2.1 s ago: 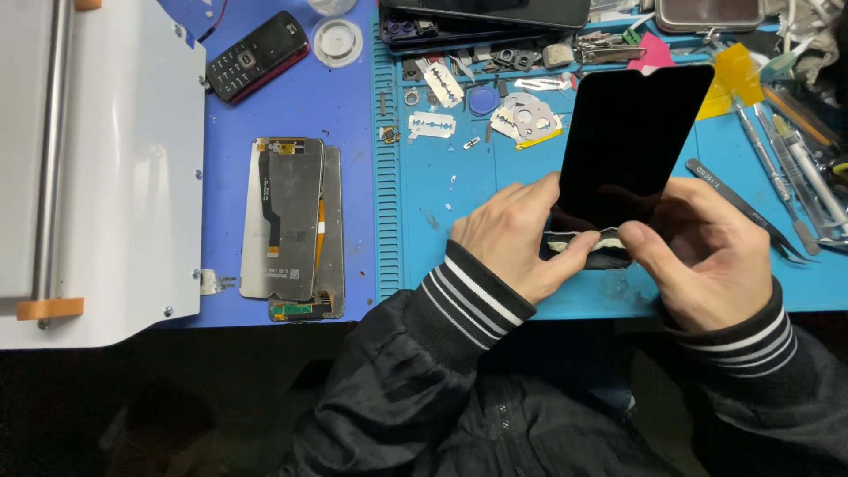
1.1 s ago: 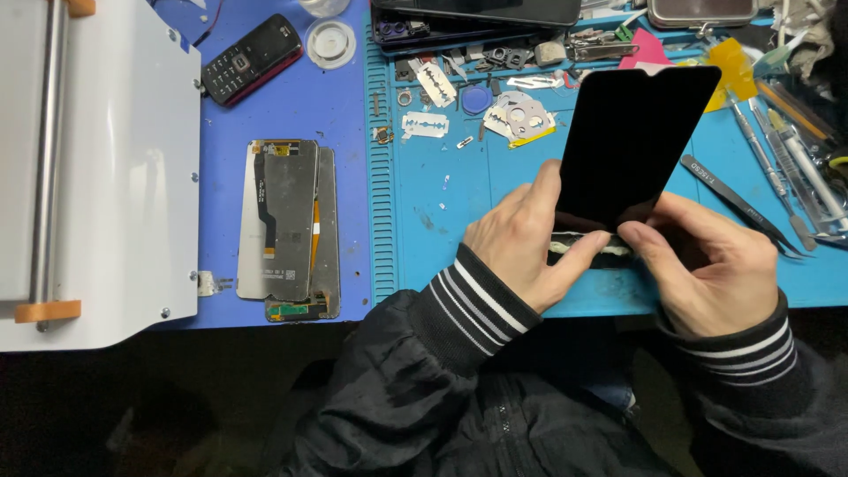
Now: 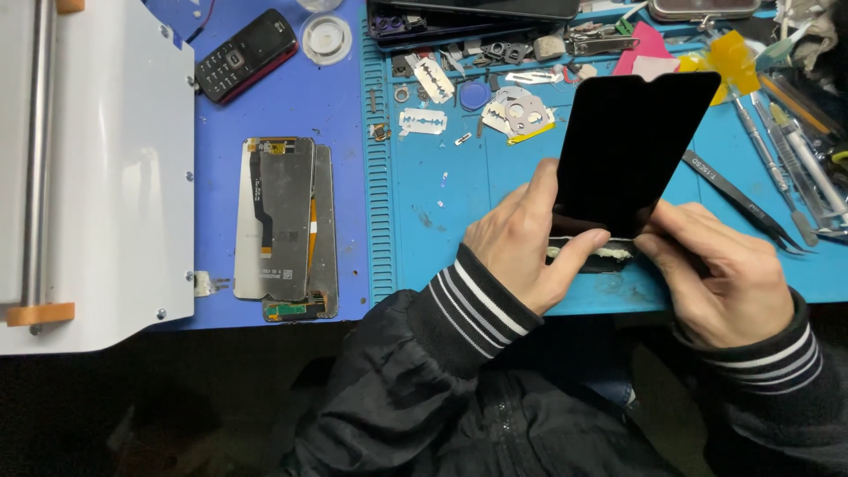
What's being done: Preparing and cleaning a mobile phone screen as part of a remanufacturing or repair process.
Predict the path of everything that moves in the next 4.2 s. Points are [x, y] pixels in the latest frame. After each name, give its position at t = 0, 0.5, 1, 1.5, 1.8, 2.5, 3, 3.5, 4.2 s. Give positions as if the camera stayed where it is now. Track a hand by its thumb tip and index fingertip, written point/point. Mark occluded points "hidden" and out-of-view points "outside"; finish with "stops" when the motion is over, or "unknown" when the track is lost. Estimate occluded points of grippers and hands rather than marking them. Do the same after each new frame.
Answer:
black phone screen panel: [624, 160] [614, 167] [619, 169] [602, 166] [601, 163] [613, 154] [610, 152] stops
whitish strip of old adhesive: [604, 252] [601, 249] [599, 240] [588, 242] [601, 243] [599, 246] [599, 247] [595, 247] [556, 252]
left hand: [601, 232]/[563, 184] [597, 228]/[577, 173] [590, 210]/[579, 193] [576, 208]/[556, 190] [609, 224]/[570, 169] [599, 227]/[557, 151] [597, 233]/[549, 144] [602, 223]/[551, 162] [606, 237]/[556, 168]
right hand: [644, 239]/[641, 197] [639, 218]/[640, 207] [642, 213]/[644, 201] [634, 211]/[633, 199] [630, 219]/[628, 204] [615, 228]/[624, 222] [626, 215]/[629, 221] [615, 232]/[624, 222] [611, 237]/[619, 225]

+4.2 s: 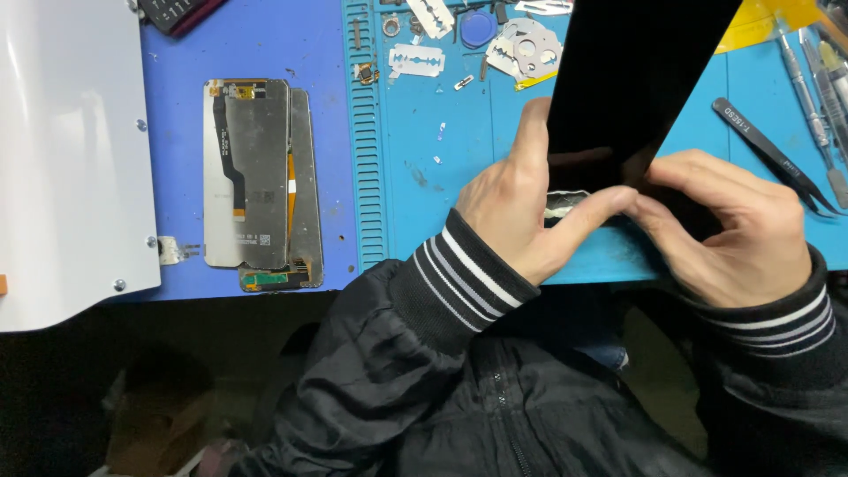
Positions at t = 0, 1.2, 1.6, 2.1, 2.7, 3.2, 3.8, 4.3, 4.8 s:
black phone screen panel: [625, 90] [627, 94] [646, 97] [628, 102] [631, 95] [623, 96] [625, 99] [624, 95] [625, 102]
whitish strip of old adhesive: [560, 212] [584, 214] [583, 218] [563, 219] [613, 215] [596, 217] [601, 219] [554, 220] [598, 222]
left hand: [620, 195]/[565, 113] [575, 183]/[567, 135] [562, 208]/[566, 134] [559, 184]/[550, 168] [556, 210]/[556, 171] [541, 186]/[553, 154] [538, 185]/[552, 142] [527, 197]/[556, 142] [538, 188]/[539, 179]
right hand: [624, 195]/[634, 181] [587, 209]/[639, 155] [592, 190]/[629, 140] [577, 206]/[618, 143] [568, 192]/[643, 141] [562, 216]/[629, 132] [557, 201]/[635, 137] stops

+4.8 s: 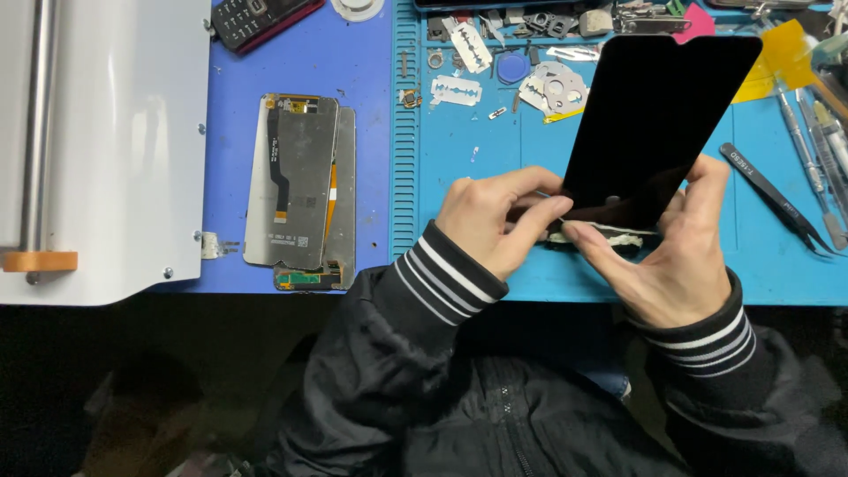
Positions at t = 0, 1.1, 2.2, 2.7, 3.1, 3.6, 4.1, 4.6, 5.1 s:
whitish strip of old adhesive: [616, 240] [612, 240] [582, 247] [577, 249] [587, 247] [585, 246] [597, 245] stops
left hand: [567, 205]/[565, 198] [558, 215]/[568, 199] [554, 225]/[580, 198] [583, 220]/[576, 207] [570, 230]/[566, 207] [595, 219]/[566, 207] [591, 228]/[562, 205] [610, 216]/[581, 170] [614, 190]/[588, 180]
right hand: [575, 226]/[649, 163] [578, 234]/[642, 177] [590, 226]/[645, 184] [592, 230]/[642, 186] [598, 219]/[652, 188] [607, 237]/[636, 185] [613, 229]/[660, 176] [619, 241]/[648, 178] [628, 233]/[650, 191]

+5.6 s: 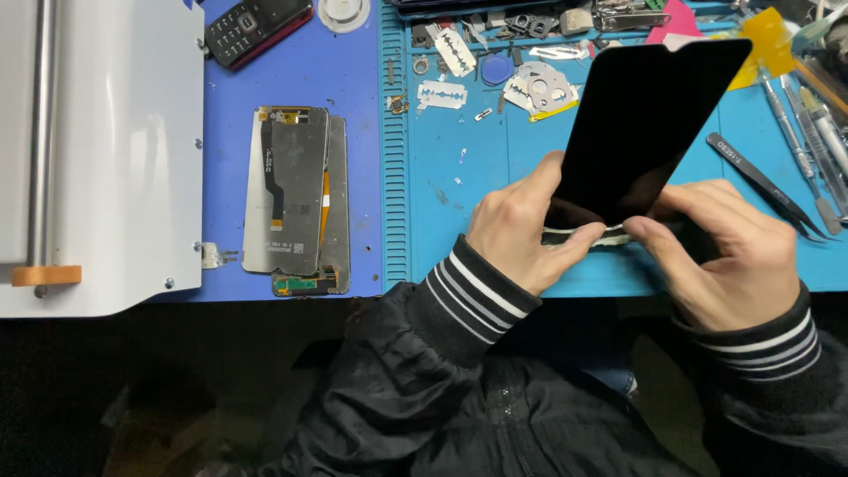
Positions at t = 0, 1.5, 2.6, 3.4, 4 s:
whitish strip of old adhesive: [607, 240] [602, 241] [604, 243] [597, 242] [590, 243]
right hand: [628, 225]/[638, 195] [637, 230]/[635, 201] [630, 226]/[639, 213] stops

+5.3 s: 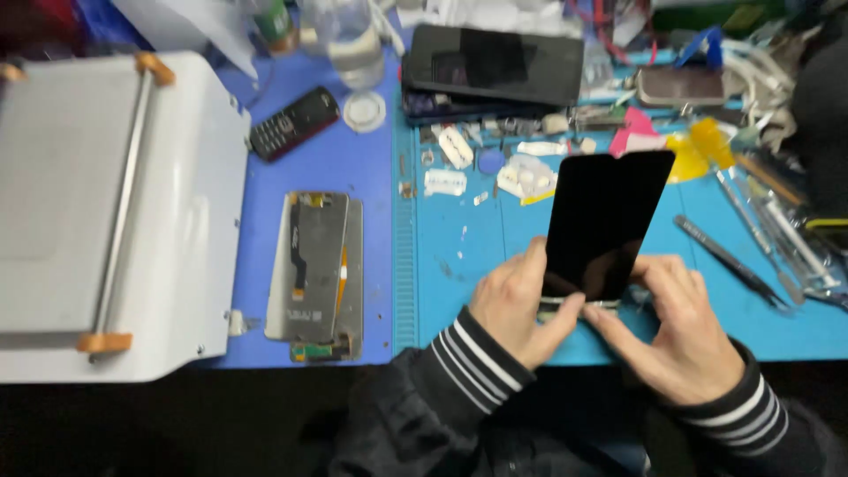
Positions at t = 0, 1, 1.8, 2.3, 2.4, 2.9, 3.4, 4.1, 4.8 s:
black phone screen panel: [602, 232] [603, 219] [603, 217] [606, 221] [611, 221] [609, 217] [609, 193] [602, 207] [603, 206]
whitish strip of old adhesive: [551, 317] [601, 299] [577, 306] [566, 311] [565, 310] [567, 307] [562, 294] [590, 308] [597, 304]
left hand: [579, 293]/[557, 250] [575, 288]/[557, 238] [562, 288]/[564, 247] [565, 295]/[565, 247] [558, 280]/[561, 248] [553, 286]/[567, 242] [550, 267]/[554, 239] [537, 281]/[549, 255] [546, 301]/[551, 257]
right hand: [596, 311]/[616, 275] [596, 306]/[616, 257] [593, 300]/[635, 237] [580, 302]/[635, 229] [580, 303]/[637, 228] [575, 289]/[640, 218] [570, 297]/[625, 208] [558, 309]/[607, 220] [551, 282]/[618, 217]

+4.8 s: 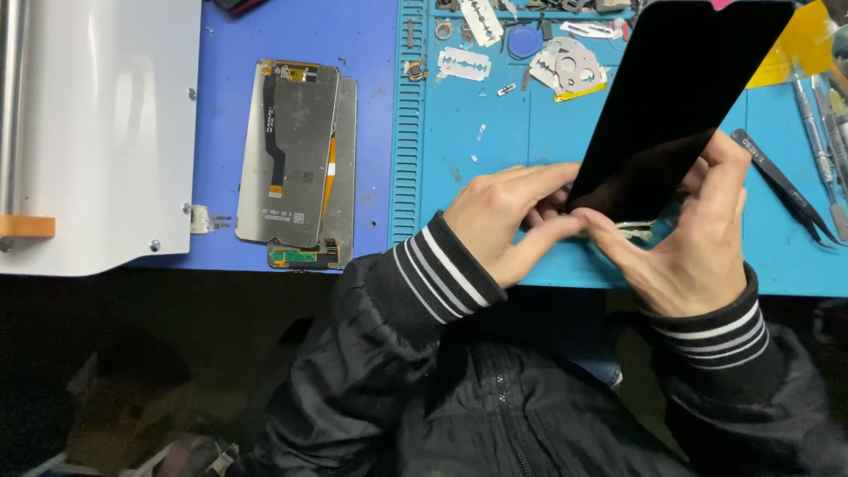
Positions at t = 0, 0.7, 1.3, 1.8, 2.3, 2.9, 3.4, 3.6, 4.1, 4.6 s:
black phone screen panel: [666, 115] [674, 123] [666, 120] [673, 122] [665, 125] [666, 126] [651, 120] [634, 95] [549, 82] [551, 82]
whitish strip of old adhesive: [633, 235] [629, 237] [617, 238] [621, 239] [596, 235] [625, 245] [654, 234] [666, 221] [772, 227] [710, 208]
left hand: [574, 228]/[587, 177] [559, 216]/[579, 175] [558, 210]/[572, 188] [568, 207]/[579, 190] [558, 232]/[565, 201] [562, 215]/[572, 198] [560, 232]/[559, 208] [564, 219]/[565, 192] [550, 195]/[552, 121] [555, 198]/[557, 125]
right hand: [580, 208]/[682, 131] [585, 209]/[683, 145] [579, 229]/[655, 165] [578, 227]/[678, 152] [599, 217]/[651, 176] [590, 237]/[652, 176] [680, 211]/[645, 176] [705, 200]/[670, 167] [777, 199]/[772, 184] [748, 176]/[704, 191]

